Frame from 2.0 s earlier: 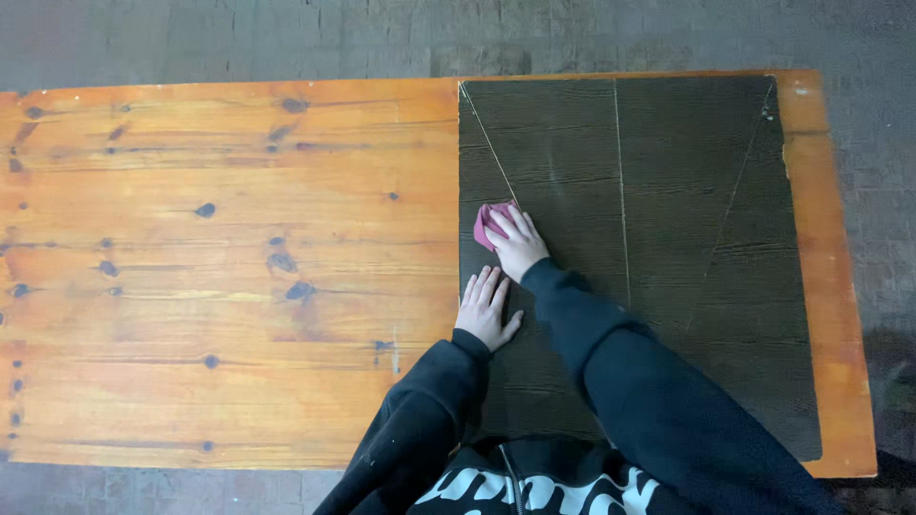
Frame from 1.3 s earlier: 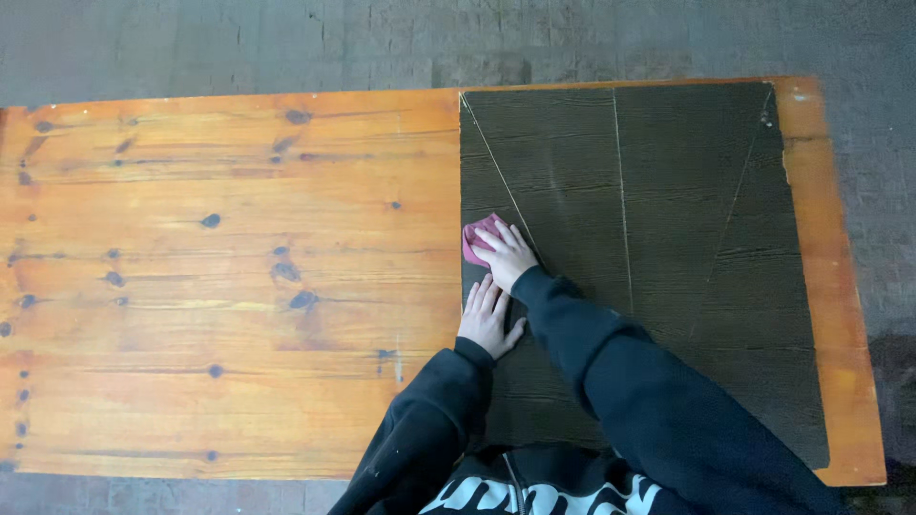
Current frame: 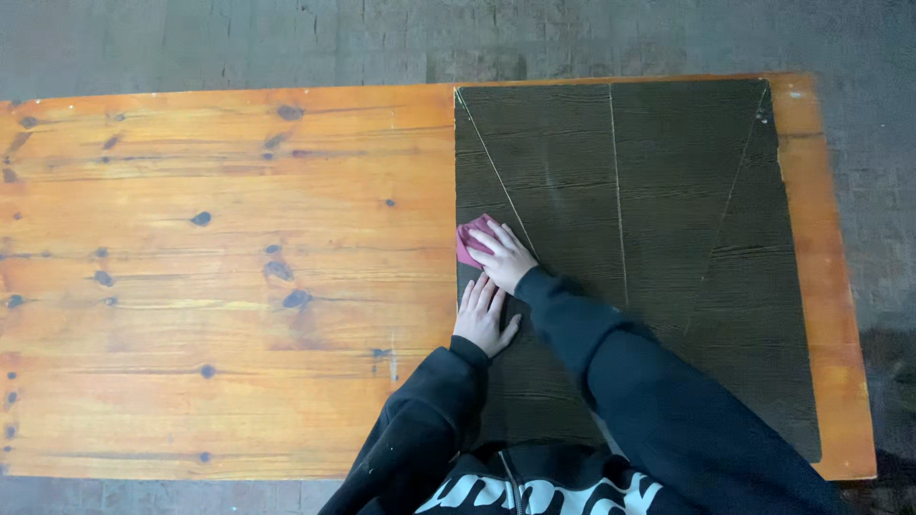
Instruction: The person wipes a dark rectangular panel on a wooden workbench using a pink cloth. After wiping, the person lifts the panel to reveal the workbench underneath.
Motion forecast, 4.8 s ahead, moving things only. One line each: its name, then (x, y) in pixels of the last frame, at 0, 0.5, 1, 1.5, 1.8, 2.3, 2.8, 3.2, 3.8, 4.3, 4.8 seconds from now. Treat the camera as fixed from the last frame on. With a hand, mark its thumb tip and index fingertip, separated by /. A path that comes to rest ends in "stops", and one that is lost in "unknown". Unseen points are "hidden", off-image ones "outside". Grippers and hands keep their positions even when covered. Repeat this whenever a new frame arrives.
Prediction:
pink cloth: (477, 240) (486, 224) (487, 216) (486, 222) (478, 210) (480, 216) (469, 205) (477, 195) (473, 206) (468, 195) (471, 186)
left hand: (519, 316)/(506, 284) (520, 315)/(507, 283) (513, 291)/(502, 262) (511, 291)/(500, 262) (506, 287)/(487, 256) (506, 289)/(488, 258) (503, 279)/(489, 245) (497, 264)/(486, 237) (498, 268)/(489, 242) (501, 268)/(493, 245) (503, 254)/(473, 215)
right hand: (481, 261)/(466, 250) (488, 245)/(474, 225) (489, 236)/(477, 218) (493, 241)/(478, 225) (484, 231)/(469, 213) (487, 238)/(470, 224) (477, 226)/(460, 211) (486, 215)/(469, 199) (480, 227)/(464, 212) (473, 215)/(458, 198) (477, 206)/(463, 189)

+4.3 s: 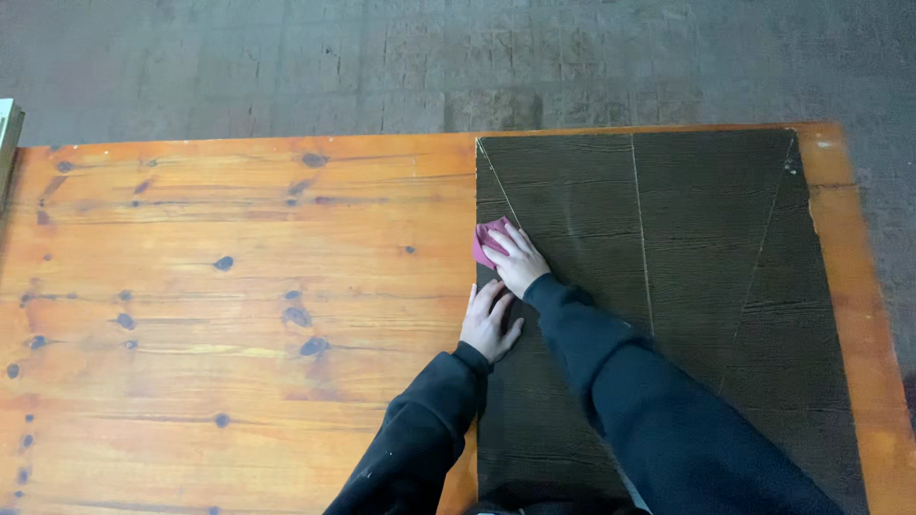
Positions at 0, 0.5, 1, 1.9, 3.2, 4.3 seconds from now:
pink cloth: (490, 243) (493, 234) (490, 226) (481, 228) (473, 173) (476, 217)
left hand: (523, 320)/(515, 297) (526, 305)/(495, 265) (530, 295)/(489, 255) (529, 293)/(490, 253) (523, 261)/(494, 218) (513, 285)/(496, 254)
right hand: (494, 262)/(480, 246) (498, 254)/(484, 237) (495, 247)/(479, 229) (489, 248)/(473, 233) (480, 191)/(467, 171) (480, 237)/(465, 215)

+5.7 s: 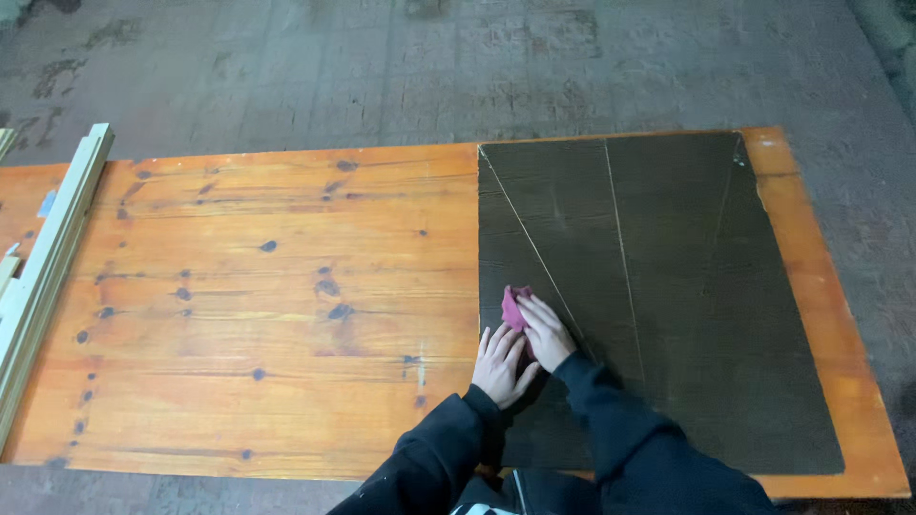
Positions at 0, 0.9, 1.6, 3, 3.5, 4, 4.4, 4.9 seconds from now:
pink cloth: (517, 310) (575, 359) (734, 427) outside (907, 428) (885, 424) (908, 449) (908, 449)
left hand: (541, 365)/(527, 338) (564, 406)/(555, 375) (690, 437)/(680, 405) (821, 448)/(822, 422) (822, 426)/(820, 393) (820, 420)/(808, 391) (774, 414)/(759, 389) (684, 413)/(668, 388)
right hand: (524, 325)/(514, 302) (576, 372)/(574, 346) (717, 433)/(720, 409) (891, 469)/(906, 451) (849, 434)/(849, 424) (816, 440)/(826, 417) (788, 418)/(791, 396) (707, 415)/(708, 397)

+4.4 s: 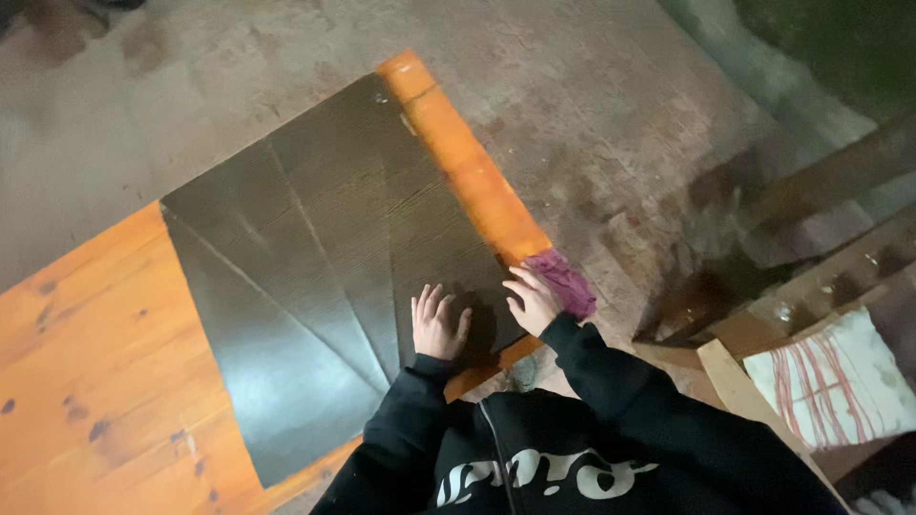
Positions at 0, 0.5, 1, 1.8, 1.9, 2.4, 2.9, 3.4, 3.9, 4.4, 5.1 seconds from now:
left hand: (472, 310)/(455, 296) (394, 354)/(377, 340) (321, 405)/(312, 387) (340, 394)/(324, 385) (343, 394)/(333, 403) (316, 433)/(305, 436) (281, 436)/(273, 444) (293, 423)/(269, 411) (298, 429)/(268, 408) (291, 424)/(260, 405) (293, 427)/(257, 410)
right hand: (506, 299)/(499, 281) (429, 339)/(424, 324) (367, 379)/(367, 361) (361, 367)/(387, 372) (367, 360)/(389, 371) (330, 378)/(346, 391) (310, 392)/(325, 391) (336, 371)/(337, 354) (323, 393)/(322, 359) (316, 395)/(318, 362) (331, 371)/(355, 337)

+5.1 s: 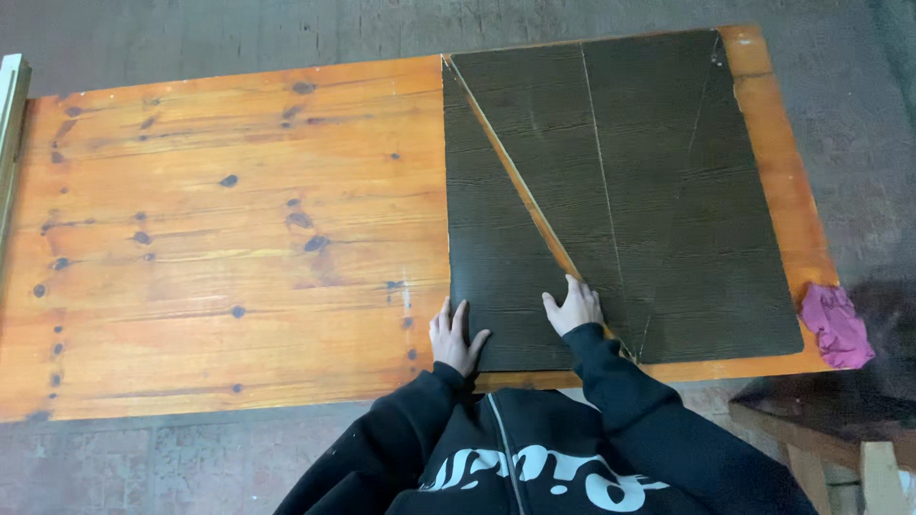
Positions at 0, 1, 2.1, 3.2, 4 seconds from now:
dark triangular panel piece: (504, 266) (499, 270) (466, 281) (375, 272) (343, 281)
left hand: (491, 328)/(465, 297) (474, 326)/(452, 297) (417, 283)/(423, 302) (325, 285)/(340, 301) (283, 288)/(300, 301)
right hand: (542, 295)/(567, 275) (546, 274)/(564, 279) (512, 284)/(529, 294) (427, 257)/(439, 262) (389, 275)/(404, 282)

